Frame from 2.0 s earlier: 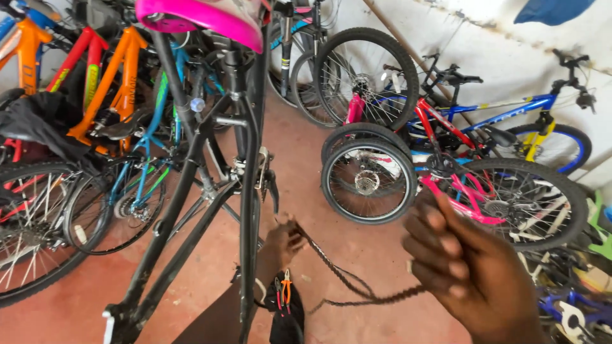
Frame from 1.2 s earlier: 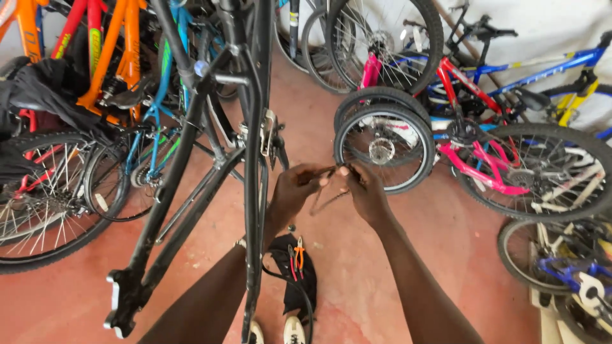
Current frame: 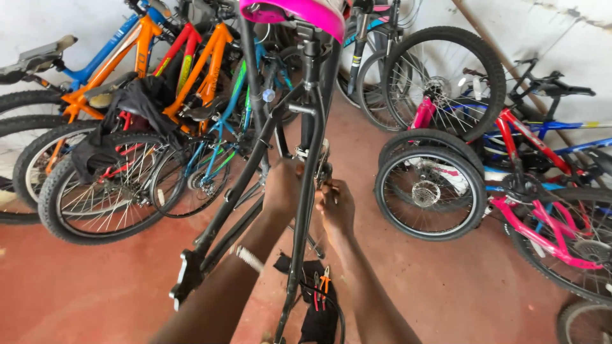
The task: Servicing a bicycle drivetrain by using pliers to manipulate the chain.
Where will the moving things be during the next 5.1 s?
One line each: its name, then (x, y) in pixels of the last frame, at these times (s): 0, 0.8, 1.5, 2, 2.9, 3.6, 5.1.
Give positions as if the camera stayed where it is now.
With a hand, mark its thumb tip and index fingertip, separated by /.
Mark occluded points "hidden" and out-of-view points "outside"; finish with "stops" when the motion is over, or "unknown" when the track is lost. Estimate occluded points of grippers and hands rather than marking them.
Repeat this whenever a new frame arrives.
bicycle chain: (321, 191) (314, 184) (315, 182) (312, 192) (314, 194) (311, 219) (313, 190)
left hand: (305, 176)/(308, 174) (318, 181)/(315, 174) (316, 178)/(311, 176) (309, 162)/(304, 162) (286, 192)/(286, 200) (287, 227)/(292, 238) (294, 173)/(300, 186)
right hand: (327, 186)/(324, 182) (317, 180)/(319, 179) (314, 179)/(325, 183) (309, 220)/(304, 214) (312, 211)/(306, 211) (323, 221)/(316, 225) (310, 206)/(299, 210)

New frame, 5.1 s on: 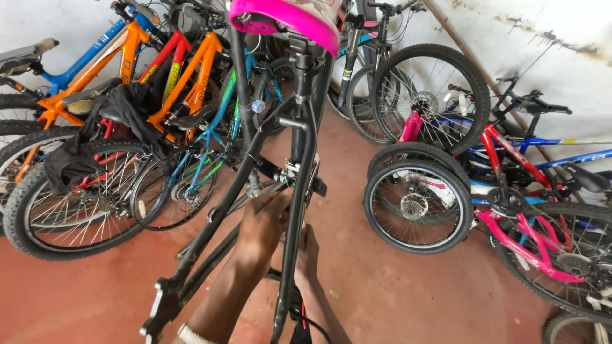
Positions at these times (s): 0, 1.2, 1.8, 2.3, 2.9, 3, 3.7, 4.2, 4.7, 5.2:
bicycle chain: (304, 212) (278, 291) (271, 311) outside (291, 319) (276, 323) (290, 308) outside (287, 300) (290, 323)
right hand: (300, 227)/(289, 231) (288, 219)/(294, 218) (368, 304)/(343, 314) outside outside outside outside outside outside outside

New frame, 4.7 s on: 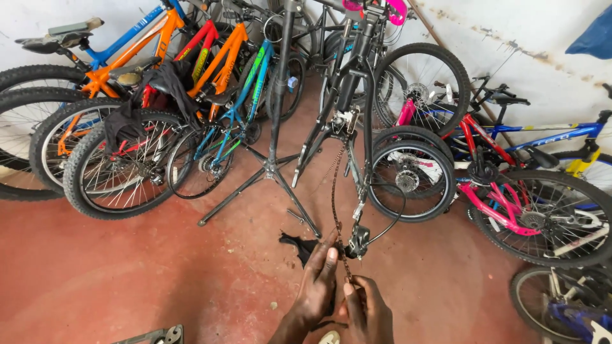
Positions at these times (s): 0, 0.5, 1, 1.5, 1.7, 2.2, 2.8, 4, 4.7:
bicycle chain: (334, 201) (339, 211) (341, 216) (329, 212) (331, 210) (337, 209) (338, 218) (337, 218) (331, 215)
left hand: (335, 251)/(340, 232) (320, 248)/(334, 241) (326, 246)/(339, 238) (325, 245)/(336, 234) (327, 242)/(338, 232) (333, 236)/(344, 235) (331, 244)/(341, 235) (321, 277)/(330, 249) (328, 271)/(327, 260)
right hand: (345, 292)/(343, 288) (355, 294)/(343, 301) (344, 297)/(330, 292) (326, 334)/outside (339, 326)/(323, 335) (341, 329)/(322, 337) (338, 324)/(313, 331) (357, 305)/(351, 296) (351, 289)/(345, 277)

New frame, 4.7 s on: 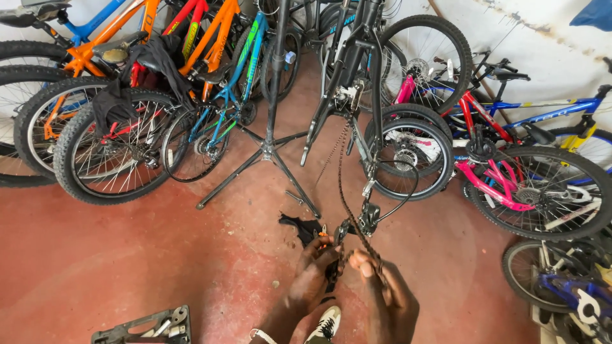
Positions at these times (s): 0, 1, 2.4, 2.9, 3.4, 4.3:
bicycle chain: (342, 196) (346, 200) (323, 173) (329, 170) (328, 172) (326, 179)
left hand: (336, 252)/(335, 241) (335, 248)/(338, 245) (300, 223)/(318, 215) (317, 199)/(327, 207) (329, 216)/(324, 195) (325, 237)/(330, 218)
right hand: (365, 270)/(357, 258) (372, 269)/(359, 265) (304, 227)/(304, 216) (325, 236)/(330, 226) (338, 248)/(327, 244) (331, 248)/(323, 244)

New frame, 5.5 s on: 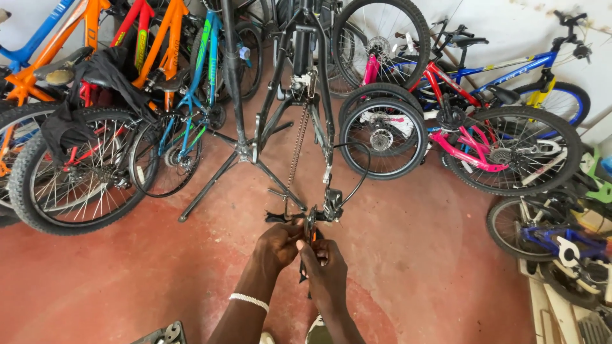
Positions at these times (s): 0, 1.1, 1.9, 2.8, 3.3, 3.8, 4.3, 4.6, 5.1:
left hand: (298, 227)/(300, 218) (302, 226)/(307, 212) (300, 225)/(305, 219) (303, 229)/(304, 219) (303, 223)/(308, 215) (305, 223)/(316, 221) (312, 209)/(318, 210) (311, 216)/(318, 209) (315, 230)/(317, 205)
right hand: (303, 246)/(308, 248) (303, 247)/(314, 233) (302, 248)/(313, 235) (302, 248)/(313, 235) (306, 240)/(311, 240) (309, 240)/(310, 241) (311, 239)/(313, 241) (314, 238)/(313, 242) (315, 244)/(310, 243)

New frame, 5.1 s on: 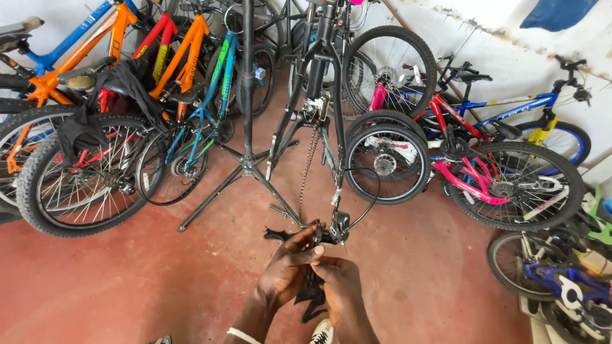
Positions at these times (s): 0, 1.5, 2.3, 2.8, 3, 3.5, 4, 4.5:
bicycle chain: (304, 182) (305, 188) (306, 193) (311, 189) (309, 193) (320, 212) (334, 260) (324, 256)
black rear derailleur: (331, 231) (333, 230) (336, 232) (340, 233) (343, 234) (346, 232) (337, 225) (331, 220)
left hand: (320, 251)/(322, 226) (317, 242)/(322, 229) (312, 229)/(324, 229) (320, 225)/(332, 224) (322, 225)/(334, 228) (323, 226)/(339, 228) (314, 221)/(328, 221) (312, 220)/(325, 217)
right hand: (317, 266)/(312, 264) (328, 309)/(331, 316) (322, 278)/(330, 287) (321, 288)/(328, 297) (326, 292)/(333, 304) (385, 337)/outside outside (398, 310)/(370, 302)

